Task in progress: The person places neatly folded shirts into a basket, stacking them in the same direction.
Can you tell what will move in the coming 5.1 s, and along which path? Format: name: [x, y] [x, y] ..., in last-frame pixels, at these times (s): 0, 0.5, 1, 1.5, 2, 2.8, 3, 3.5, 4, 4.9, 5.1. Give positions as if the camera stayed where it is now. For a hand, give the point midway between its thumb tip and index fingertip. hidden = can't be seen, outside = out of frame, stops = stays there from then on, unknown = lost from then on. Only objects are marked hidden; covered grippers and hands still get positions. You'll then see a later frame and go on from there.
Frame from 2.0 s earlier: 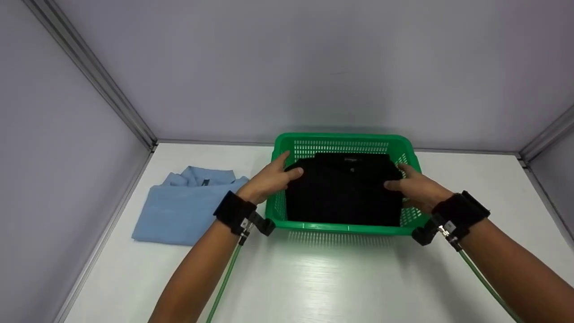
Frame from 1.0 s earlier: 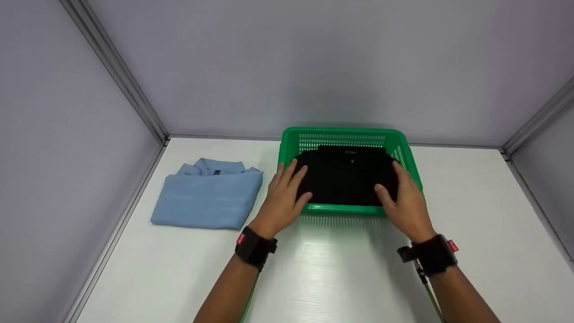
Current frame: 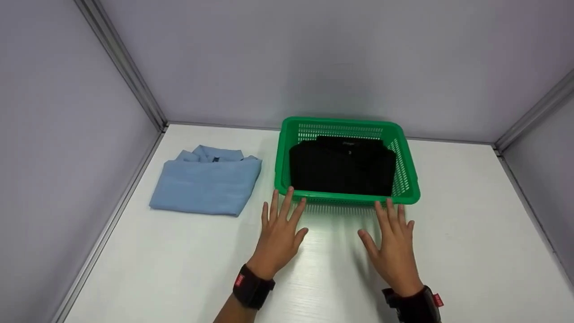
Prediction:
folded light blue collared shirt: [206, 182] [206, 182] [206, 182] [206, 182] [206, 182] [207, 186] [207, 189] [206, 195] [204, 195] [210, 205] [210, 205]
left hand: [307, 213] [288, 220] [249, 201] [216, 195] [200, 183] [204, 191] [204, 194] [203, 199] [202, 199] [205, 207] [204, 207]
right hand: [368, 214] [361, 229] [366, 237] [366, 246] [372, 249] [362, 247] [334, 239] [271, 226] [237, 212] [223, 214] [220, 214]

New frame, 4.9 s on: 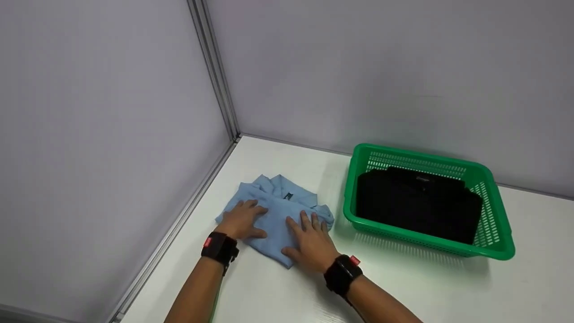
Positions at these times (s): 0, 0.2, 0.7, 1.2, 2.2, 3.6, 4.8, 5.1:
folded light blue collared shirt: [276, 220] [276, 220] [277, 221] [279, 225] [278, 235] [280, 237] [283, 244] [285, 248]
left hand: [268, 220] [268, 220] [270, 220] [271, 223] [271, 235] [276, 239] [280, 248] [282, 253]
right hand: [286, 231] [283, 230] [283, 235] [281, 241] [285, 252] [291, 243] [295, 252] [297, 256]

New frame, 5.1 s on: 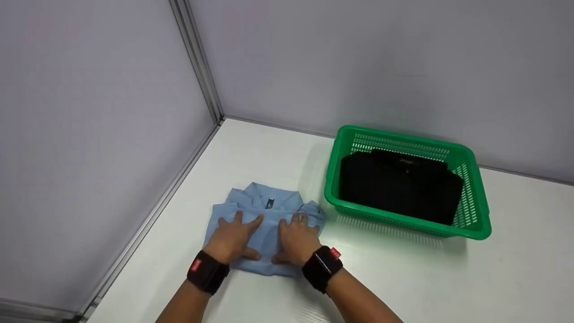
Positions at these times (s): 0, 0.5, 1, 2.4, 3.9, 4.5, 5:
folded light blue collared shirt: [265, 231] [267, 235] [267, 236] [275, 245] [298, 260] [308, 264] [315, 268]
left hand: [263, 236] [266, 240] [264, 243] [276, 253] [298, 269] [307, 273] [314, 277]
right hand: [278, 239] [282, 243] [281, 242] [288, 250] [311, 266] unknown

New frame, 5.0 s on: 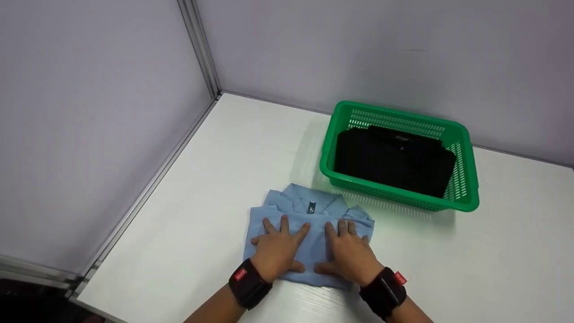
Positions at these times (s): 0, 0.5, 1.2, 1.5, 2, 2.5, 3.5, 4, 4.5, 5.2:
folded light blue collared shirt: [309, 237] [315, 239] [324, 242] [328, 243] [335, 246] [344, 249] [358, 256] [365, 256] stops
left hand: [308, 245] [314, 248] [323, 250] [327, 252] [333, 255] [342, 257] [354, 264] stops

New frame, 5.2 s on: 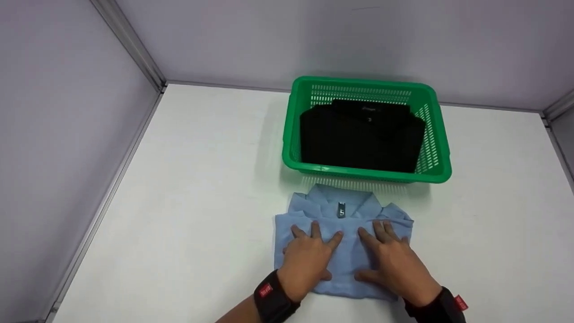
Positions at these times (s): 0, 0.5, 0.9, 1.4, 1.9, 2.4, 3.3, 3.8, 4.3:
folded light blue collared shirt: [343, 242] [342, 240] [343, 237] [344, 239] [344, 240] [344, 240] [341, 255] stops
left hand: [337, 253] [337, 251] [337, 247] [329, 236] [283, 211] [285, 215] [306, 233] [304, 235] [306, 230]
right hand: [357, 251] [357, 248] [357, 244] [367, 236] [421, 229] [413, 229] [375, 243] [376, 245] [382, 243]

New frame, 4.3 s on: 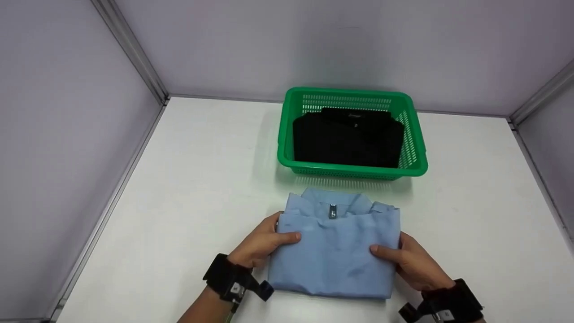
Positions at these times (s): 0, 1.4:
folded light blue collared shirt: [335, 246] [344, 223]
left hand: [300, 223] [308, 203]
right hand: [370, 234] [383, 216]

